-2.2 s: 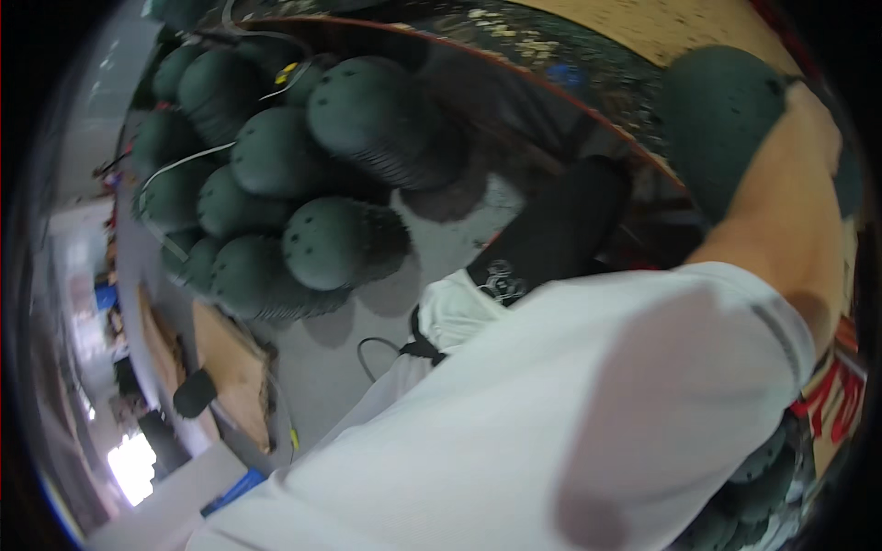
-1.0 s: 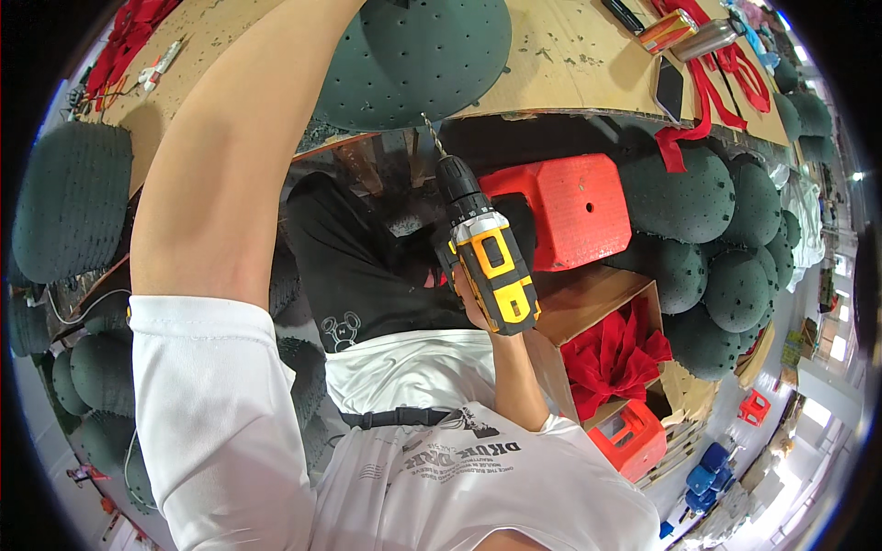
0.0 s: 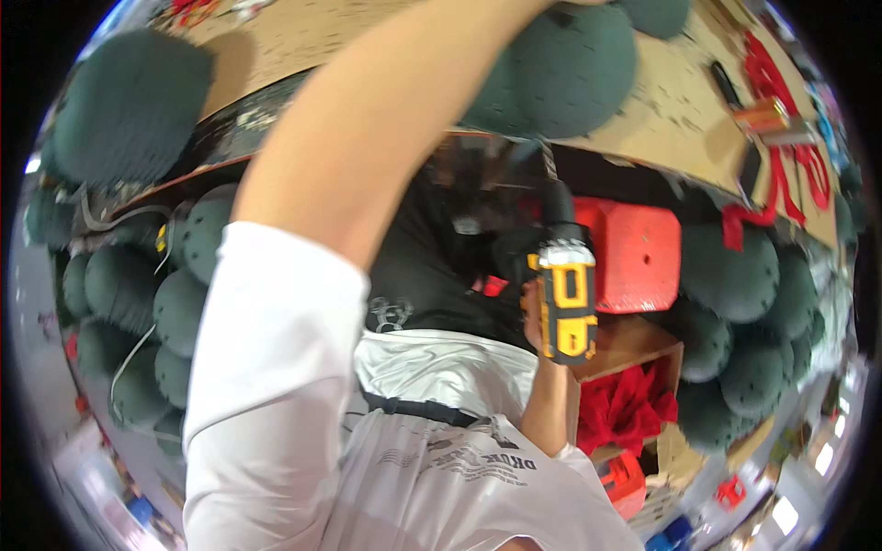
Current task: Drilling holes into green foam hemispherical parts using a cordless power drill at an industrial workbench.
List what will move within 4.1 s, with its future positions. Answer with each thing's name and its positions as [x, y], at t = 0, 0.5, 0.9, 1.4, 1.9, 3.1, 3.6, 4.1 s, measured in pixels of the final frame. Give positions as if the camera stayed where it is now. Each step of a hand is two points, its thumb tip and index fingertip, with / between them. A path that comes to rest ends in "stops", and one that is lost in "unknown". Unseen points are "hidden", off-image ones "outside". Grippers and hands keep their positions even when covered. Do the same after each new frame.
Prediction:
yellow and black cordless drill: [562, 275] [594, 273] [585, 228] [551, 239] [560, 292] [679, 255] [710, 215] [609, 158]
perforated dark green dome: [554, 69] [534, 45] [538, 44] [548, 73] [541, 64] [539, 64] [535, 59] [535, 50]
left hand: outside [622, 2]/outside [617, 4]/outside outside outside outside stops
right hand: [530, 285]/[531, 273] [534, 256]/[540, 240] [539, 258]/[549, 239] [520, 251]/[540, 230] [529, 294]/[545, 271] [627, 288]/[642, 255] [663, 271]/[683, 224] [624, 206]/[647, 196]

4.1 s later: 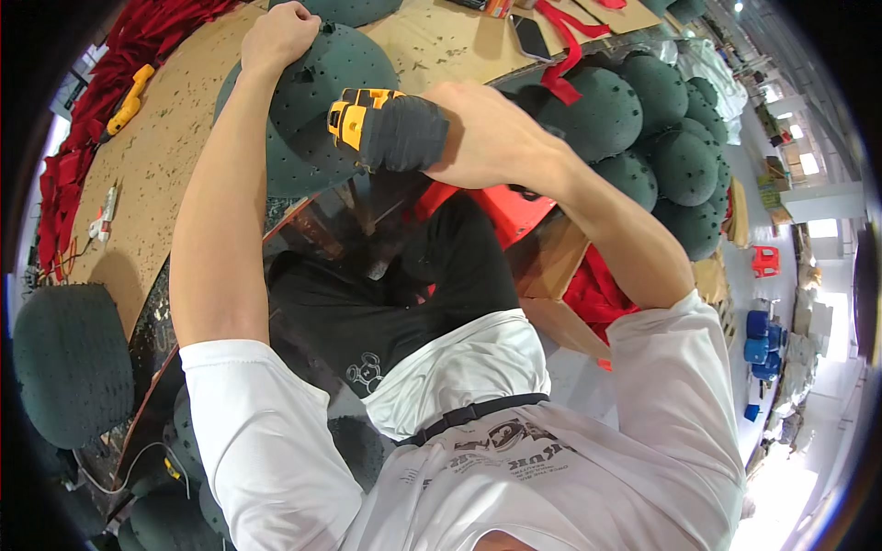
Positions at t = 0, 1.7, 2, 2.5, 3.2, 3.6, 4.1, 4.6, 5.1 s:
yellow and black cordless drill: [386, 131] [482, 43] [479, 43] [481, 47] [480, 50] [464, 61] stops
perforated dark green dome: [306, 107] [331, 96] stops
left hand: [311, 18]/[301, 19] [341, 150]/[337, 144] [330, 122]/[321, 118] [304, 199]/[295, 202] [303, 84]/[287, 85] [383, 118]/[388, 99] [386, 77]/[388, 72] [390, 90]/[390, 83] [422, 150]/[426, 143]
right hand: [420, 148]/[433, 127] [461, 25]/[477, 14] [458, 29]/[471, 17] [465, 26]/[478, 16] [464, 25]/[480, 14] [454, 24]/[472, 13] [454, 22]/[471, 6] [455, 23]/[468, 10] [452, 25]/[467, 13]

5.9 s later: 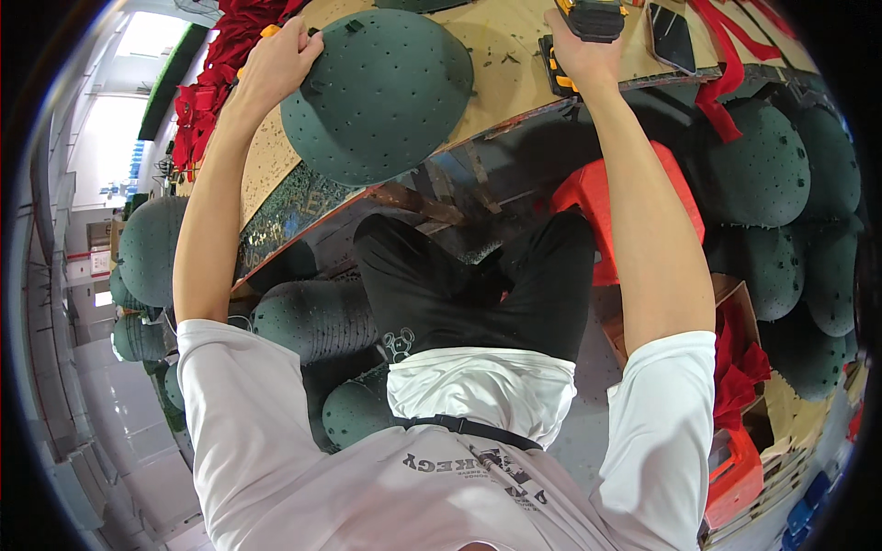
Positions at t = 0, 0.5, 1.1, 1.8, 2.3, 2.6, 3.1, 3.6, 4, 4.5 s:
yellow and black cordless drill: [582, 30] [583, 20] [614, 26] [502, 271] [503, 268] [481, 231] [515, 266] [530, 207] [504, 197] [509, 193]
perforated dark green dome: [376, 94] [366, 91] [391, 91] [399, 96] [404, 95] stops
left hand: [319, 38]/[302, 38] [327, 23]/[304, 24] [373, 8]/[364, 7] [372, 9]/[366, 11] [377, 7]/[369, 8] [374, 9]/[367, 9] [376, 8]/[370, 9] [381, 7]/[371, 8] [385, 6]/[373, 6] [396, 13]/outside
right hand: [548, 10]/outside [552, 14]/[572, 2] [577, 40]/[579, 25] [477, 290]/[481, 274] [476, 282]/[481, 260] [467, 251]/[469, 226] [493, 291]/[491, 273] [499, 265]/[499, 236] [484, 252]/[481, 228] [484, 257]/[482, 226]

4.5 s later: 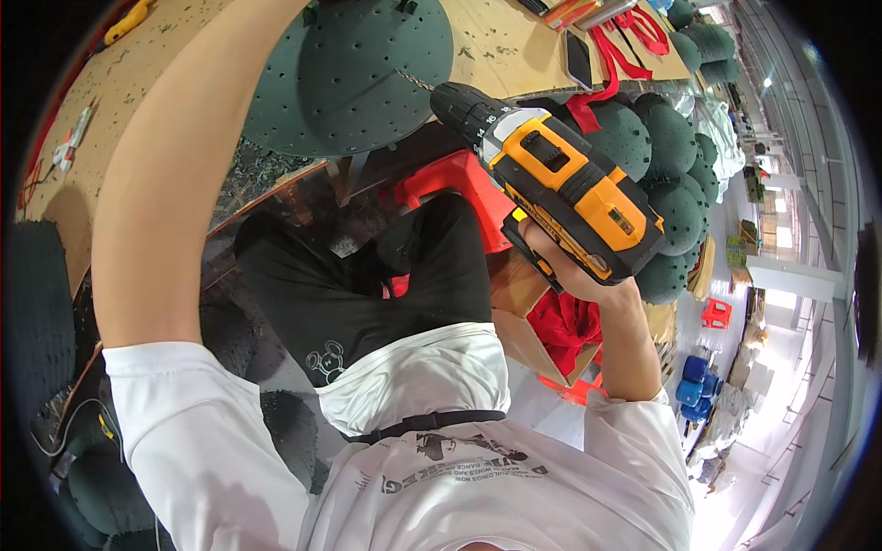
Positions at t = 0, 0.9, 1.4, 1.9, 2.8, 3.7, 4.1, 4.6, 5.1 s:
yellow and black cordless drill: [558, 179] [572, 171] [489, 106] [625, 221] [519, 293] [515, 294] [483, 291] [452, 242] [448, 238]
perforated dark green dome: [350, 72] [355, 76] [343, 77] [349, 66] [376, 59] [368, 31] [361, 45] [357, 52] [360, 59]
left hand: outside outside outside outside [347, 27]/[336, 17] outside outside outside outside
right hand: [523, 232]/[524, 205] [548, 227]/[542, 195] [491, 152]/[486, 113] [585, 279]/[585, 248] [505, 320]/[498, 293] [497, 321]/[491, 296] [463, 318]/[464, 301] [432, 268]/[439, 239] [431, 263]/[437, 238]

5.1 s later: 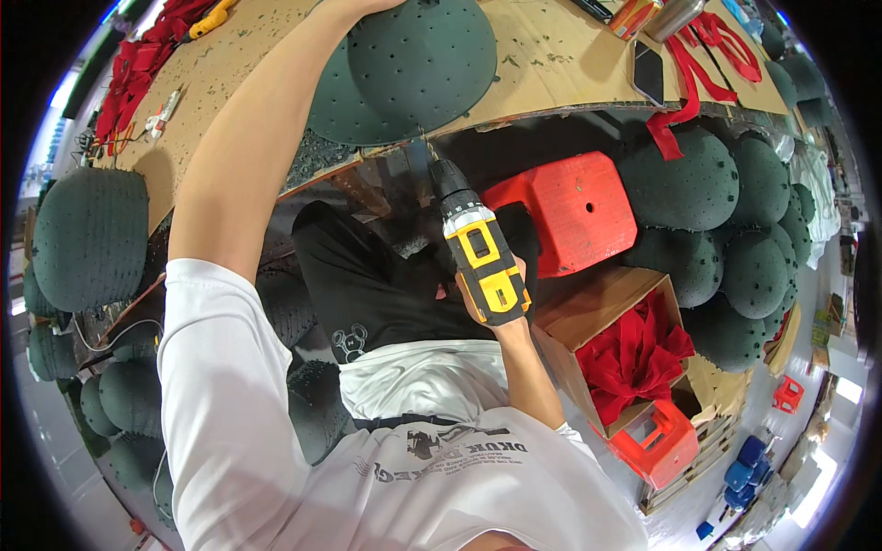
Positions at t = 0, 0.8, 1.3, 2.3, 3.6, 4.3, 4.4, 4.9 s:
yellow and black cordless drill: [477, 248] [456, 213] [476, 236] [549, 175] [483, 107] [597, 43] [597, 38] [599, 65]
left hand: outside outside outside outside outside outside outside [418, 141]/[410, 125]
right hand: [456, 270]/[464, 246] [448, 243]/[460, 220] [457, 261]/[464, 235] [513, 234]/[522, 207] [477, 165]/[489, 122] [575, 45]/[578, 50] [571, 40]/[574, 38] [575, 43]/[594, 32]

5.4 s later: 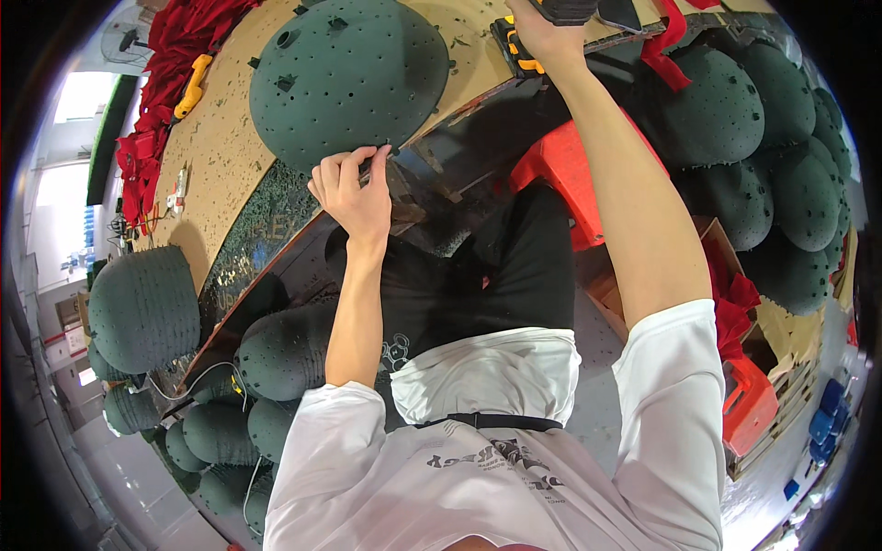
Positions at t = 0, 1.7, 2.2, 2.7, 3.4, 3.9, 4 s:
yellow and black cordless drill: [540, 23] [546, 12] outside [548, 4] [616, 108] [517, 256] [515, 253]
perforated dark green dome: [349, 85] [349, 85] [330, 54] [358, 81] [370, 87] [379, 87] [378, 87]
left hand: [383, 150]/[371, 151] [378, 139]/[402, 131] [297, 150]/[299, 130] [296, 162]/[293, 150] outside/[324, 1] stops
right hand: outside outside outside [513, 5]/outside [561, 125]/[560, 93] [498, 280]/[494, 266] [492, 277]/[488, 262]

